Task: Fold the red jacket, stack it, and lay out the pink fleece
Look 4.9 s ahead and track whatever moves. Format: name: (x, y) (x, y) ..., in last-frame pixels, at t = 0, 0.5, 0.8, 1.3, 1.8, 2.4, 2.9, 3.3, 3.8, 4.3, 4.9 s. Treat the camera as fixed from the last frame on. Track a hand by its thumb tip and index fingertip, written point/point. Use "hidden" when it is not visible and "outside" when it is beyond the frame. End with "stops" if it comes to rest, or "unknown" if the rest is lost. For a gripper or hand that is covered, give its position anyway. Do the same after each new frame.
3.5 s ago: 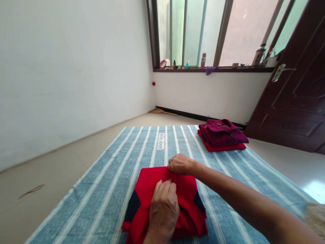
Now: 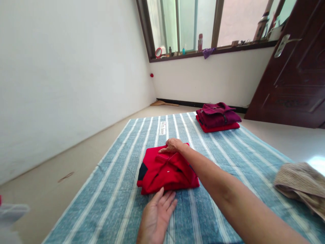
red jacket with navy shoulder panels: (168, 168) (167, 169) (166, 171) (159, 184) (162, 183) (163, 179) stops
left hand: (165, 192)/(166, 189) (164, 176)/(160, 172) (154, 170)/(149, 167) (151, 161)/(156, 153) (156, 159)/(158, 158) (157, 187)/(162, 180) (158, 188)/(166, 178) (159, 188)/(166, 178) (159, 188)/(166, 177) (159, 188)/(165, 178) (164, 195)/(167, 184)
right hand: (158, 152)/(169, 150) (164, 147)/(174, 147) (172, 148)/(181, 153) (179, 176)/(182, 185) (171, 202)/(175, 208) (174, 207)/(170, 212) (176, 204)/(171, 211) (176, 204)/(172, 213) (176, 203)/(172, 212) (176, 203)/(173, 213) (176, 202)/(173, 209)

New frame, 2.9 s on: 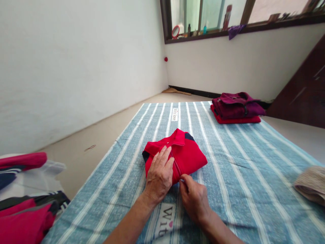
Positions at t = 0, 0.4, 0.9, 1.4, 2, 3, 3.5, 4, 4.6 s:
red jacket with navy shoulder panels: (175, 157) (175, 157) (175, 158) (175, 157) (175, 157) (175, 157) (175, 157) (175, 158) (169, 148)
left hand: (169, 165)/(177, 158) (170, 165)/(176, 158) (170, 165)/(176, 157) (169, 165)/(175, 158) (174, 171)/(177, 163) (173, 168)/(178, 159) (174, 168)/(179, 160) (176, 184)/(179, 161) (167, 153)/(171, 149)
right hand: (184, 181)/(179, 186) (184, 181)/(180, 188) (184, 181)/(180, 187) (185, 180)/(181, 188) (185, 180)/(181, 185) (183, 179)/(176, 177) (191, 176)/(184, 174) (187, 169)/(178, 162) (185, 143)/(178, 146)

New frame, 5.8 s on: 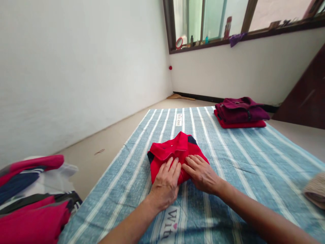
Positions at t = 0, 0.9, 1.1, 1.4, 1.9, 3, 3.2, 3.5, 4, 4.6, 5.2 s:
red jacket with navy shoulder panels: (177, 159) (174, 162) (174, 162) (174, 164) (176, 163) (178, 168) stops
left hand: (175, 184)/(181, 164) (184, 171)/(182, 164) (184, 172)/(182, 164) (183, 172)/(183, 164) (181, 173)/(183, 164) (148, 167)/(148, 168) (148, 165)/(147, 167) (150, 161)/(149, 162) (150, 159)/(149, 160) (150, 157)/(149, 158) (151, 153)/(150, 157)
right hand: (189, 173)/(182, 169) (191, 156)/(187, 151) (191, 156)/(187, 151) (191, 152)/(188, 149) (180, 155)/(178, 149) (172, 155)/(172, 150) stops

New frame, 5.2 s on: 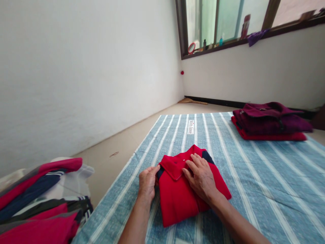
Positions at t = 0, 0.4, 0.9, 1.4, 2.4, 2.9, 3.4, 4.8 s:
left hand: (161, 166)/(160, 169) (161, 181)/(160, 185) (165, 185)/(160, 190) (165, 186)/(160, 189) (168, 192)/(166, 189) (163, 175)/(160, 179) (160, 165)/(160, 166) (160, 163)/(160, 164)

